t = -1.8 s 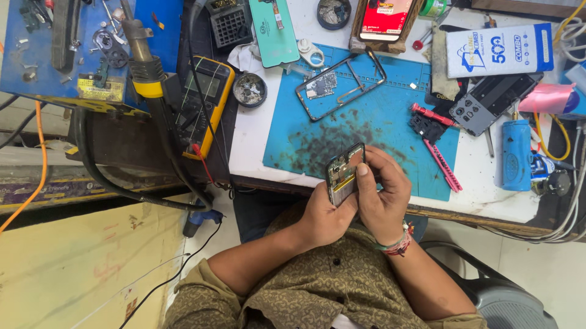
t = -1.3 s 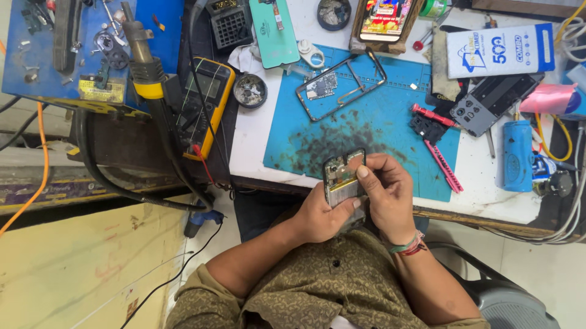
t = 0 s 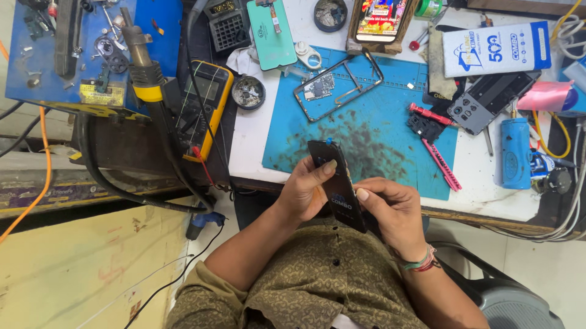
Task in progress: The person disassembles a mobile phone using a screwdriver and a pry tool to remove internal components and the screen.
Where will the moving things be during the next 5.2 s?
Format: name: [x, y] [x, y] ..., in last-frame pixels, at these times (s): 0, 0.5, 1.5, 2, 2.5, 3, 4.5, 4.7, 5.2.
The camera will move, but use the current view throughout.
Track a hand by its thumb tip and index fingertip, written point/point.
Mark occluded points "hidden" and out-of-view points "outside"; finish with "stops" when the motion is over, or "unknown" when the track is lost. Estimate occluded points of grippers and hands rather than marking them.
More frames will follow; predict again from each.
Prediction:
opened smartphone: [337, 186] [337, 188] [337, 189] [337, 188] [337, 187] [336, 187] [333, 176] [331, 171] [363, 143]
left hand: [331, 165]/[338, 164] [335, 170]/[340, 167] [335, 169]/[339, 166] [335, 168]/[340, 166] [335, 168]/[339, 165] [335, 169]/[339, 166] [328, 160]/[332, 157] [327, 154]/[330, 149] [291, 142]/[300, 133]
right hand: [362, 193]/[354, 189] [359, 196]/[355, 194] [358, 197]/[354, 196] [359, 196]/[355, 195] [359, 195]/[354, 195] [358, 196]/[354, 194] [355, 193]/[352, 184] [352, 189]/[356, 178] [387, 165]/[391, 155]

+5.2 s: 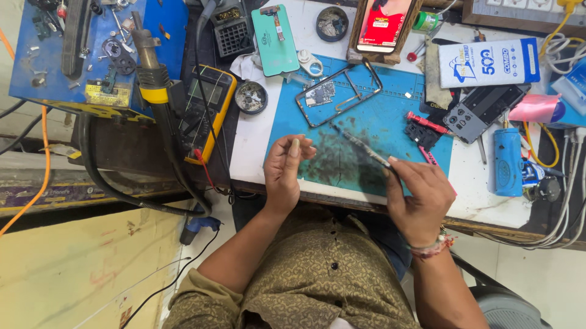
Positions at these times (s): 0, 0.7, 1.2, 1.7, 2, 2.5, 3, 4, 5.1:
opened smartphone: [364, 149] [369, 163] stops
tool drawer: hidden hidden [465, 243] [470, 257] [462, 262] stops
round blue tin: hidden hidden [432, 236] [432, 236] [437, 246] [488, 228] hidden hidden hidden
light blue cloth: hidden hidden [438, 254] [438, 254] [438, 254] [438, 254] [478, 227] [478, 242] [478, 242]
left hand: [294, 147]/[303, 138] [310, 158]/[308, 145] [317, 160]/[315, 148] [318, 161]/[316, 150] [322, 163]/[320, 153] [318, 163]/[317, 153] [327, 166]/[324, 152] [346, 186]/[337, 139] [346, 188]/[336, 140]
right hand: [389, 171]/[393, 160] [372, 223]/[377, 219] [391, 257]/[400, 257] [399, 270]/[408, 275] [406, 266]/[440, 254] [461, 250]/[488, 248] [479, 255]/[488, 250] [419, 245]/[422, 239] [422, 250]/[431, 244]

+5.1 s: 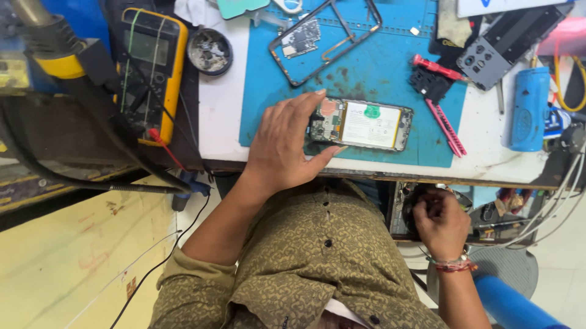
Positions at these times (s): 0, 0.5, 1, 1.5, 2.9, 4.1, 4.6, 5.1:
green-handled scissors: [465, 210] [465, 210] [465, 210] [465, 210] [465, 210] [465, 210] [456, 206] [490, 213]
right hand: [421, 200]/[431, 194] [432, 185]/[454, 183] [438, 140]/[445, 137] [417, 143]/[425, 141] [505, 204]/[510, 206] [400, 241]/[406, 253] [426, 222]/[446, 211] [490, 223]/[494, 220]

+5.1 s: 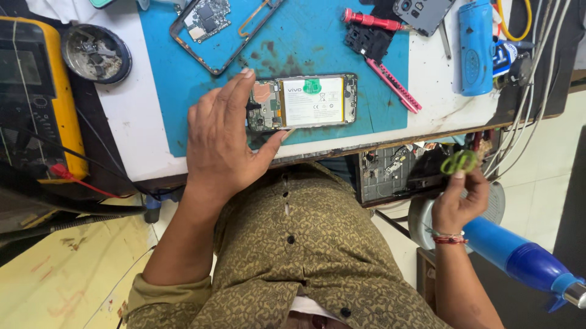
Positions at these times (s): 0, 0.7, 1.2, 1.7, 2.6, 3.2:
opened smartphone: [302, 101] [302, 101] [290, 110] [299, 106] [304, 115] [305, 101]
green-handled scissors: [460, 163] [437, 156] stops
left hand: [284, 133]/[247, 72] [280, 139]/[242, 81] [275, 139]/[245, 84] [280, 139]/[260, 89] [277, 160]/[261, 117] [270, 143]/[215, 75]
right hand: [462, 171]/[466, 166] [328, 153]/[338, 144] [284, 145]/[308, 88] [284, 141]/[313, 84] [298, 147]/[319, 107] [326, 112]/[322, 95]

